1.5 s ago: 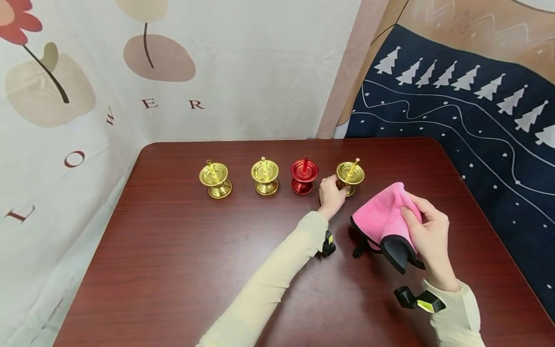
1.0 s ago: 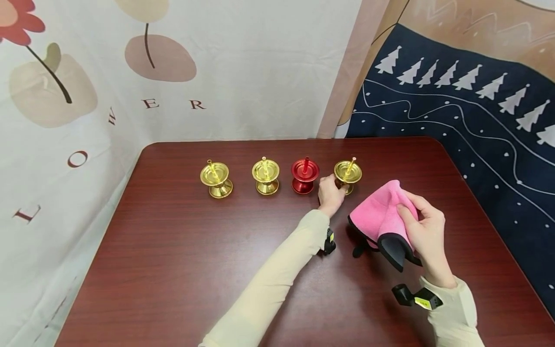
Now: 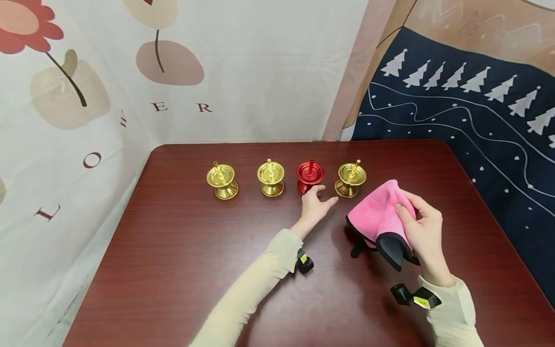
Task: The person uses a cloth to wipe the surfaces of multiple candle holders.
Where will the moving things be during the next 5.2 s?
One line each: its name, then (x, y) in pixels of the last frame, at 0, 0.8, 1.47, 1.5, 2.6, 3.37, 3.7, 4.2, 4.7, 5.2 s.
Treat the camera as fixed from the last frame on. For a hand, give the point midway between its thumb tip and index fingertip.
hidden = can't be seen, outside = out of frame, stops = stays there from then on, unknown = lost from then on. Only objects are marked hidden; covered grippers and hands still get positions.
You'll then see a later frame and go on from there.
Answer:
pink cloth with black trim: (383, 216) (377, 214) (374, 213) (374, 212) (371, 211) (349, 200) (350, 189) (339, 188) (327, 188) (329, 187)
red candle holder: (310, 177) (309, 178) (310, 178) (310, 178) (312, 178) (311, 180) (310, 181) (313, 179) (314, 167) (319, 162)
left hand: (324, 192) (300, 185) (300, 184) (300, 184) (303, 186) (301, 190) (298, 189) (302, 185) (297, 178) (301, 179)
right hand: (391, 198) (385, 196) (382, 195) (382, 195) (381, 194) (359, 180) (356, 169) (338, 167) (326, 172) (328, 166)

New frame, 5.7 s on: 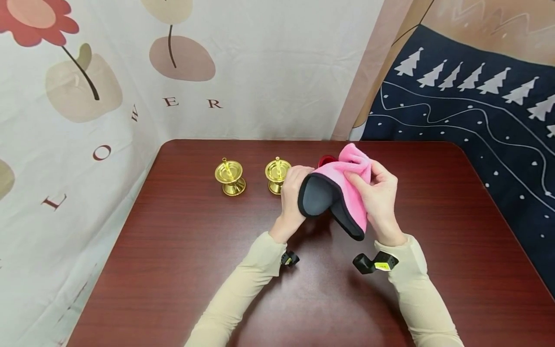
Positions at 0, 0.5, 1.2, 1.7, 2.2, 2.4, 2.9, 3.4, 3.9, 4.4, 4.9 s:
pink cloth with black trim: (340, 185) (344, 185) (334, 195) (334, 199) (338, 197) (343, 195) (341, 195) (334, 200) (356, 188) (352, 191) (345, 200)
red candle holder: (327, 161) (327, 162) (318, 168) (319, 169) (316, 167) (317, 169) (319, 167) (315, 166) (327, 179) (324, 178) (320, 173)
left hand: (309, 174) (308, 173) (307, 172) (309, 170) (305, 170) (306, 170) (304, 171) (302, 171) (314, 187) (312, 186) (308, 180)
right hand: (343, 163) (349, 161) (337, 173) (332, 171) (330, 185) (335, 174) (330, 179) (324, 180) (345, 162) (340, 169) (339, 171)

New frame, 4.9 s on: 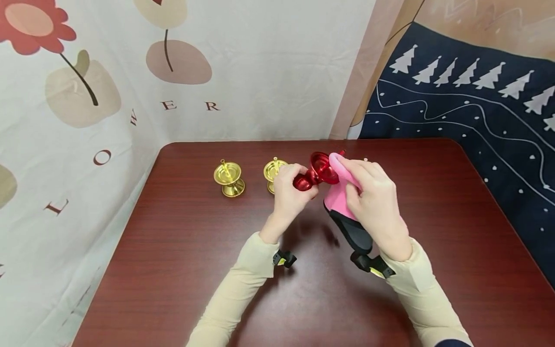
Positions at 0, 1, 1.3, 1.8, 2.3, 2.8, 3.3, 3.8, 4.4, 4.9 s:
pink cloth with black trim: (342, 198) (346, 193) (348, 190) (340, 202) (327, 199) (332, 197) (327, 195) (332, 191) (330, 194) (327, 188)
red candle holder: (317, 172) (314, 170) (322, 172) (310, 166) (313, 162) (319, 161) (313, 152) (315, 150) (310, 146) (312, 145)
left hand: (305, 179) (303, 177) (310, 180) (300, 175) (304, 172) (308, 177) (303, 168) stops
right hand: (335, 169) (338, 168) (337, 163) (332, 180) (322, 171) (330, 167) (323, 168) (330, 165) (326, 171) (318, 170)

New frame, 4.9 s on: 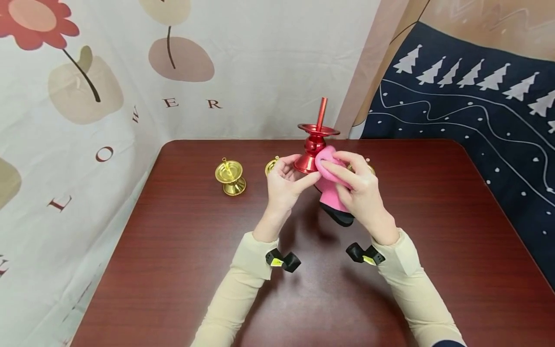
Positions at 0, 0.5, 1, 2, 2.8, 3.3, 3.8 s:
pink cloth with black trim: (330, 189) (339, 188) (333, 192) (342, 190) (340, 188) (341, 202) (333, 192)
red candle holder: (315, 145) (323, 150) (320, 146) (330, 155) (322, 149) (322, 147) (327, 155)
right hand: (321, 170) (337, 156) (332, 164) (335, 162) (338, 162) (327, 177) (325, 162)

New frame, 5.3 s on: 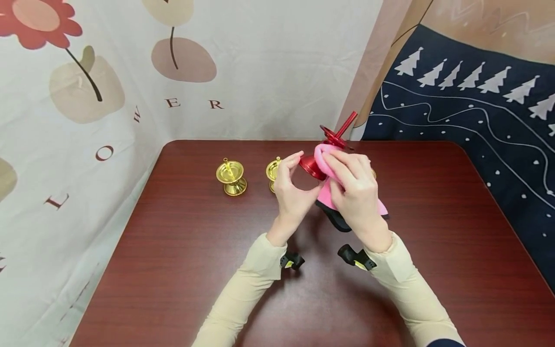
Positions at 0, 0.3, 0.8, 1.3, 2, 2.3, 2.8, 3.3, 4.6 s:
pink cloth with black trim: (328, 191) (333, 199) (334, 185) (338, 204) (333, 196) (337, 207) (359, 206) (364, 209) (361, 211)
red candle holder: (324, 150) (315, 147) (318, 144) (307, 140) (314, 157) (315, 157) (316, 153) (319, 159) (320, 171)
left hand: (305, 167) (298, 165) (303, 165) (298, 163) (311, 165) (308, 164) (312, 159) (315, 165) (313, 177)
right hand: (319, 162) (322, 171) (333, 155) (334, 178) (329, 168) (331, 182) (363, 180) (369, 185) (364, 189)

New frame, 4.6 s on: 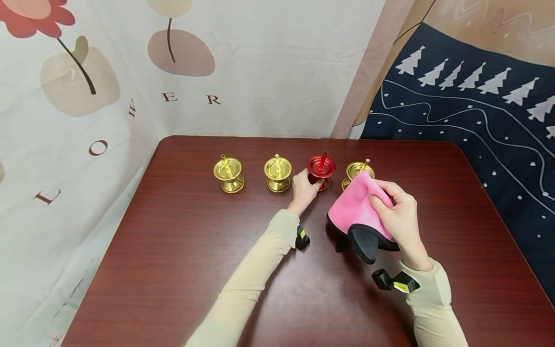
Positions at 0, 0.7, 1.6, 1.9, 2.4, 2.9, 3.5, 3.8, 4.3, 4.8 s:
pink cloth with black trim: (360, 211) (358, 211) (354, 209) (353, 208) (353, 209) (353, 209) (340, 199) (334, 192) (330, 184) (326, 188)
gold candle holder: (277, 173) (277, 173) (277, 173) (276, 172) (277, 172) (277, 172) (288, 174) (297, 176) (300, 175) (308, 170)
left hand: (312, 175) (311, 178) (275, 186) (268, 180) (270, 180) (270, 180) (280, 182) (287, 183) (294, 180) (293, 175)
right hand: (364, 188) (362, 189) (357, 185) (356, 186) (357, 186) (357, 186) (347, 176) (338, 166) (327, 167) (321, 168)

